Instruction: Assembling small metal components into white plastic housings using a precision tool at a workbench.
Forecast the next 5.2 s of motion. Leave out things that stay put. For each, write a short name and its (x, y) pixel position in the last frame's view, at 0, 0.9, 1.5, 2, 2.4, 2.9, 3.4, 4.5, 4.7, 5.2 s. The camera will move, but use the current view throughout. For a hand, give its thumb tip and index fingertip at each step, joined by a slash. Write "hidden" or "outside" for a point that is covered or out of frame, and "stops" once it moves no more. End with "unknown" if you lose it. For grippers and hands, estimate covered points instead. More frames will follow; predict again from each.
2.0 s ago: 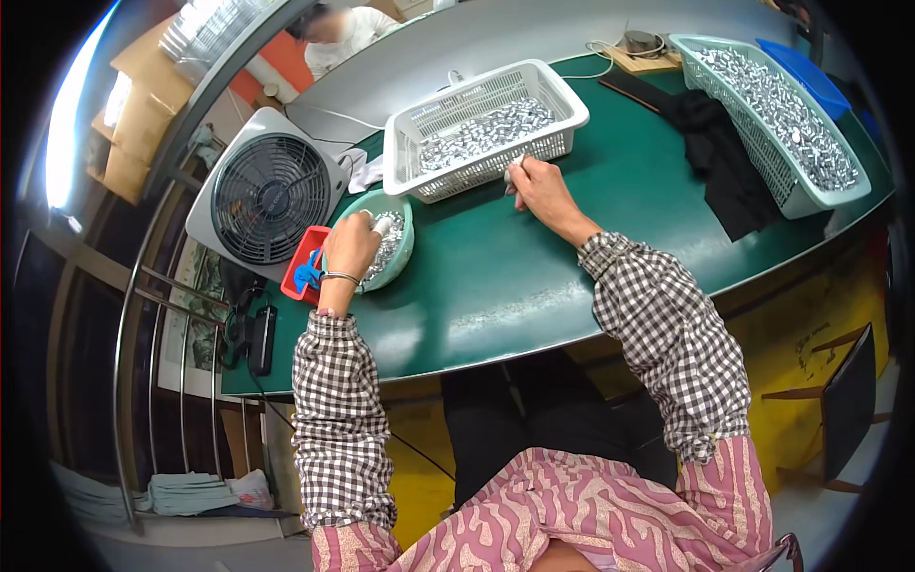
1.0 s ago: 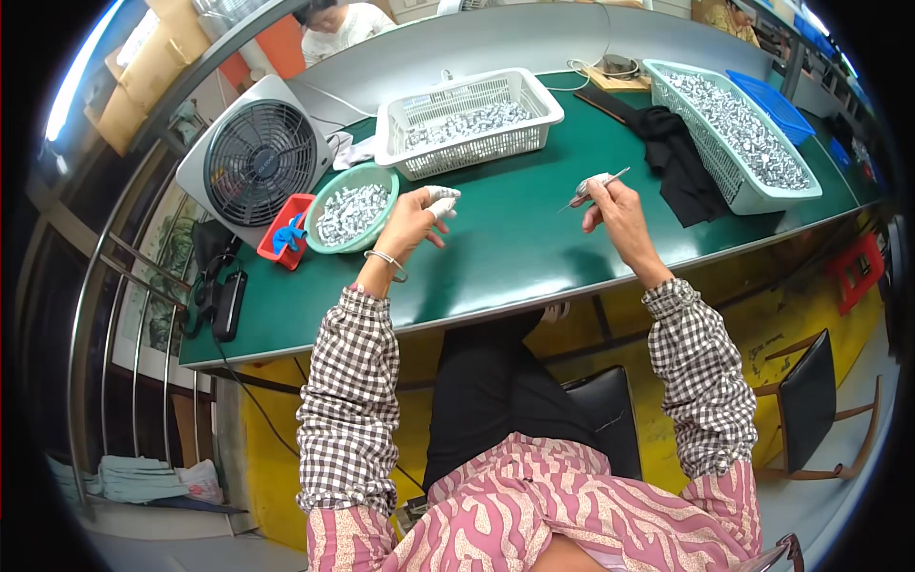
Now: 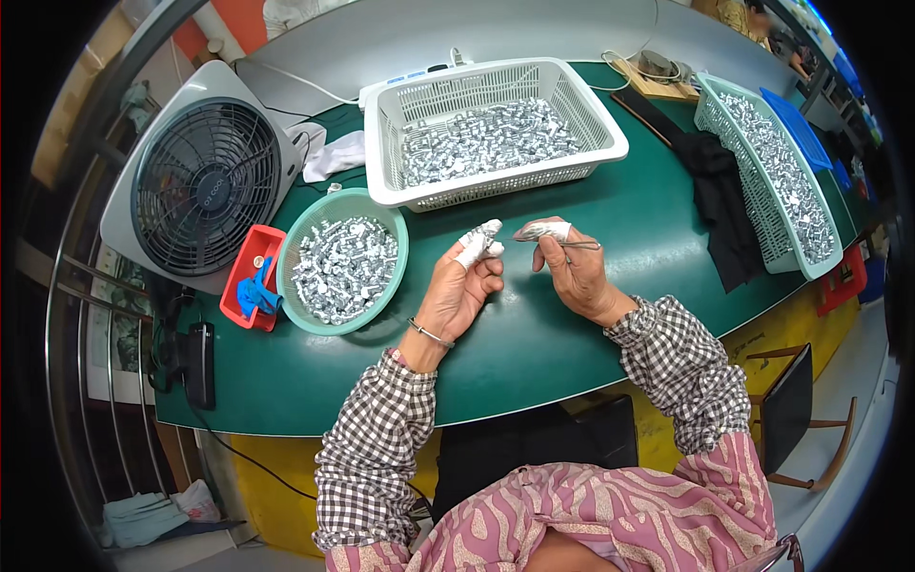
thin metal needle file: (558, 243) (548, 252) (533, 264) (541, 268) (517, 282) (531, 277) (534, 277) (535, 255) (517, 271) (502, 262)
left hand: (476, 241)/(495, 230) (482, 243)/(500, 237) (480, 242)/(492, 235) (474, 236)/(501, 237) (478, 237)/(503, 246) (471, 232)/(503, 232) (473, 233)/(499, 228) (487, 240)/(514, 246) stops
right hand: (541, 240)/(527, 236) (529, 253)/(529, 244) (521, 259)/(520, 250) (521, 264)/(533, 269) (513, 278)/(529, 281) (514, 261)/(519, 275) (511, 274)/(528, 281) (513, 246)/(510, 273) (508, 265)/(515, 272) (514, 277)/(523, 280)

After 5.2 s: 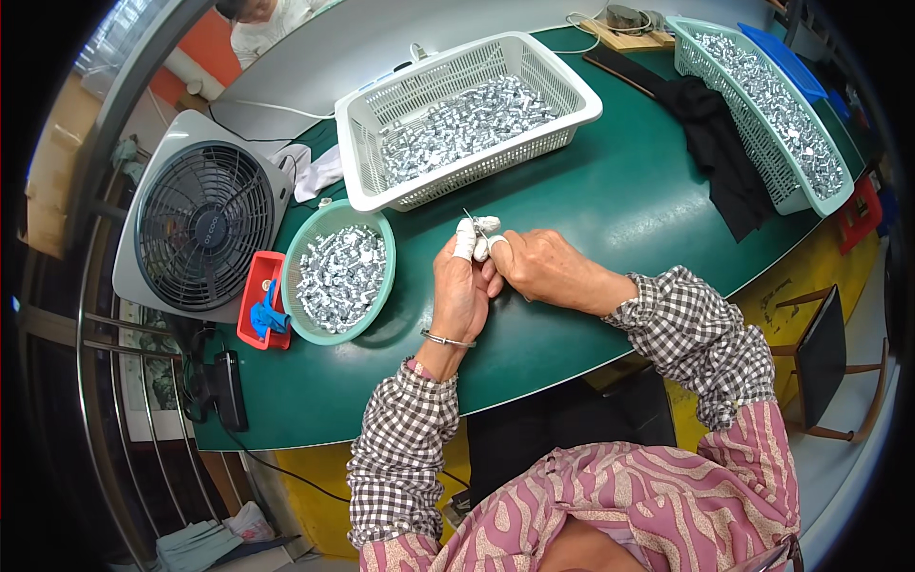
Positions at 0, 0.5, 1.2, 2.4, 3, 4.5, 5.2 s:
thin metal needle file: (492, 246) (506, 246) (494, 253) (491, 256) (511, 245) (518, 240) (515, 235)
small silver metal part: (478, 230) (478, 230) (478, 231) (464, 227) (456, 224) (471, 233) (479, 231)
left hand: (467, 226)/(495, 229) (459, 224)/(489, 226) (462, 225)/(492, 228) (457, 222)/(487, 225) (442, 225)/(463, 212) (456, 228)/(475, 220) (468, 230)/(483, 228)
right hand: (507, 259)/(516, 260) (494, 254)/(504, 259) (512, 269)/(520, 269) (504, 266)/(515, 266) (509, 250)/(510, 238) (500, 248)/(503, 242) (505, 239)/(496, 229)

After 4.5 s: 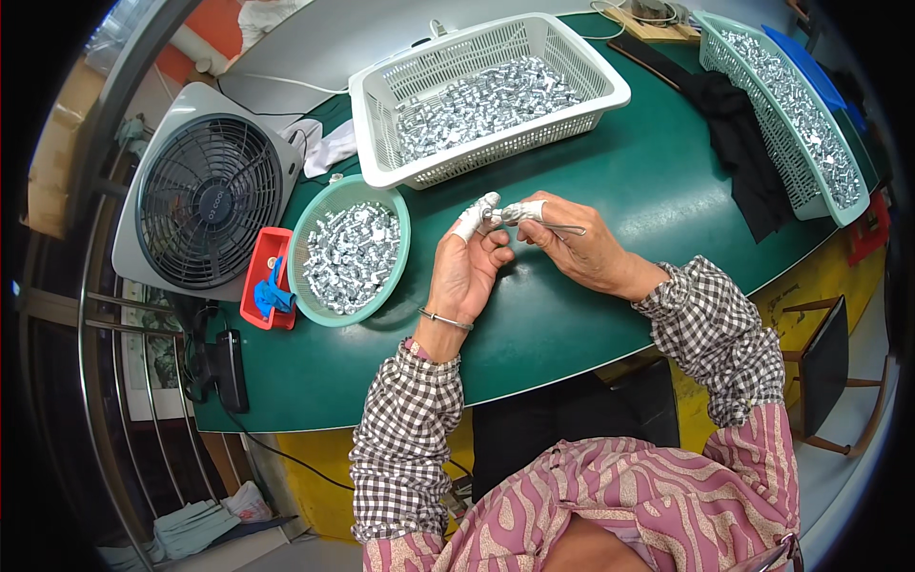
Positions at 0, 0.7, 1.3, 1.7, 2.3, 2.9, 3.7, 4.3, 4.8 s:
thin metal needle file: (540, 225) (536, 219) (545, 209) (540, 204) (561, 157) (568, 156) (575, 202) (555, 218) (543, 214)
left hand: (474, 208)/(494, 201) (487, 211)/(502, 210) (489, 209)/(501, 208) (490, 210)/(503, 209) (484, 206)/(491, 201) (500, 219)/(485, 214) (481, 209)/(499, 199) (487, 213)/(504, 204) (496, 214)/(511, 211)
right hand: (522, 231)/(525, 226) (526, 222)/(517, 211) (529, 209)/(518, 206) (530, 204)/(519, 208) (544, 170)/(532, 192) (553, 158)/(545, 175) (550, 200)/(541, 201) (534, 221)/(531, 210) (528, 225)/(522, 215)

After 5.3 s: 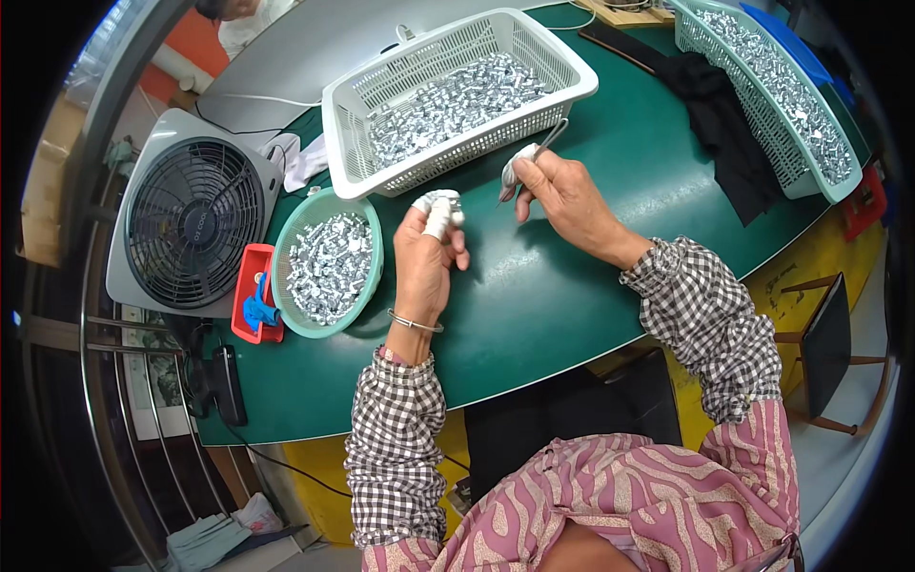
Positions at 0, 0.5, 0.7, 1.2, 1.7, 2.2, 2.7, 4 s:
thin metal needle file: (535, 157) (534, 157) (531, 159) (529, 165) (532, 207) (524, 208) (522, 207) (496, 234)
small silver metal part: (452, 204) (455, 202) (456, 201) (459, 198) (468, 206) (473, 212) stops
left hand: (455, 209)/(467, 206) (485, 233)/(473, 228) (485, 239)/(474, 233) (448, 199)/(460, 186) (458, 210)/(474, 192) (461, 213)/(479, 201) (464, 213)/(482, 201) (467, 214)/(497, 213)
right hand: (516, 167)/(509, 188) (520, 164)/(517, 178) (516, 169)/(515, 183) (518, 173)/(521, 181) (509, 208)/(506, 203) (504, 213)/(506, 208) (504, 215)/(510, 210) (498, 243)/(515, 244)

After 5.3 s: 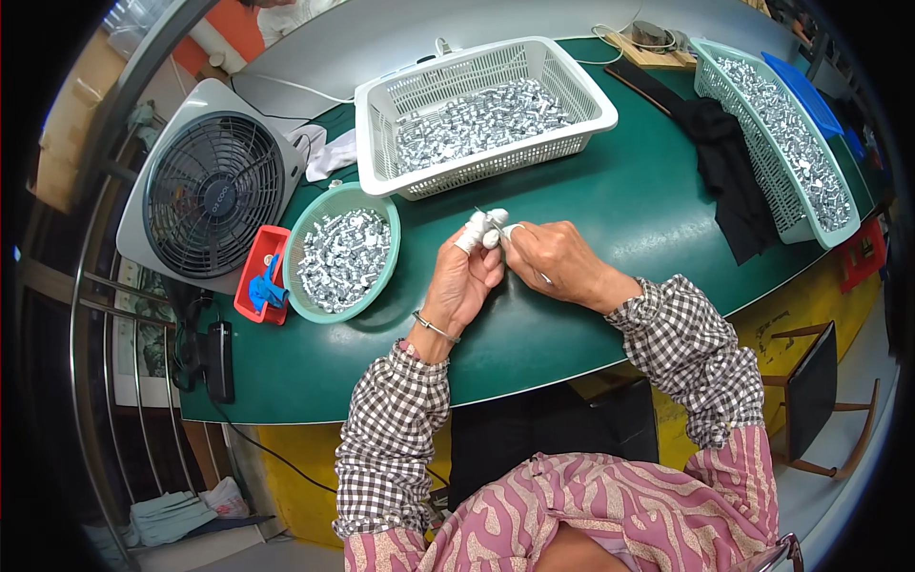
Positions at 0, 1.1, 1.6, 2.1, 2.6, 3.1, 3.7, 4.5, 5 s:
thin metal needle file: (512, 246) (526, 237) (535, 226) (548, 202) (553, 183) (560, 182) (560, 186) (559, 195) (557, 222)
small silver metal part: (488, 223) (481, 227) (494, 229) (466, 216) hidden hidden hidden hidden hidden
small silver metal part: hidden hidden hidden hidden hidden hidden hidden (374, 198) (482, 221)
left hand: (473, 220)/(496, 215) (467, 221)/(486, 212) (484, 227)/(500, 227) (462, 216)/(475, 215) (507, 249)/(495, 240) (459, 148)/(450, 139) (357, 224)/(357, 211) (382, 212)/(377, 196) (473, 218)/(490, 210)
right hand: (509, 252)/(526, 254) (508, 242)/(503, 233) (512, 230)/(509, 229) (526, 199)/(519, 219) (537, 182)/(533, 199) (541, 179)/(535, 199) (540, 183)/(535, 208) (537, 193)/(534, 206) (532, 212)/(525, 217)

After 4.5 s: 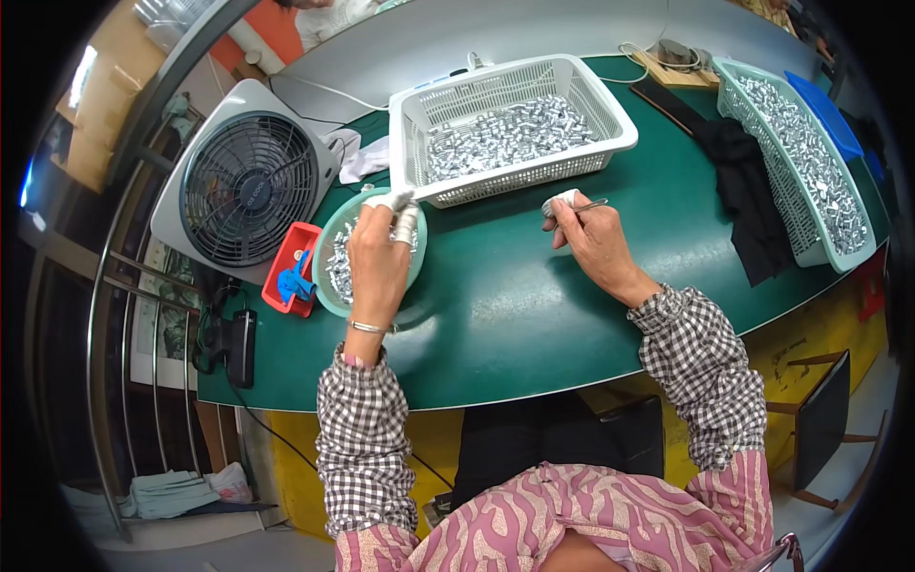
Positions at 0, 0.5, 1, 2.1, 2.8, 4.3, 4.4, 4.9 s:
thin metal needle file: (575, 210) (571, 236) (558, 243) (524, 264) (507, 241) (511, 259) (506, 266) (512, 255)
small silver metal part: (399, 204) (501, 232) (506, 235) (496, 241) (490, 230) (498, 235) (491, 233) (500, 233)
left hand: (406, 219)/(402, 204) (492, 229)/(509, 222) (495, 234)/(515, 230) (483, 232)/(511, 236) (476, 229)/(496, 242) (483, 230)/(514, 235) stops
right hand: (553, 207)/(550, 219) (547, 226)/(540, 230) (537, 239)/(534, 241) (521, 268)/(535, 266) (495, 239)/(499, 253) (509, 270)/(522, 266) (509, 270)/(520, 268) (509, 259)/(524, 260)

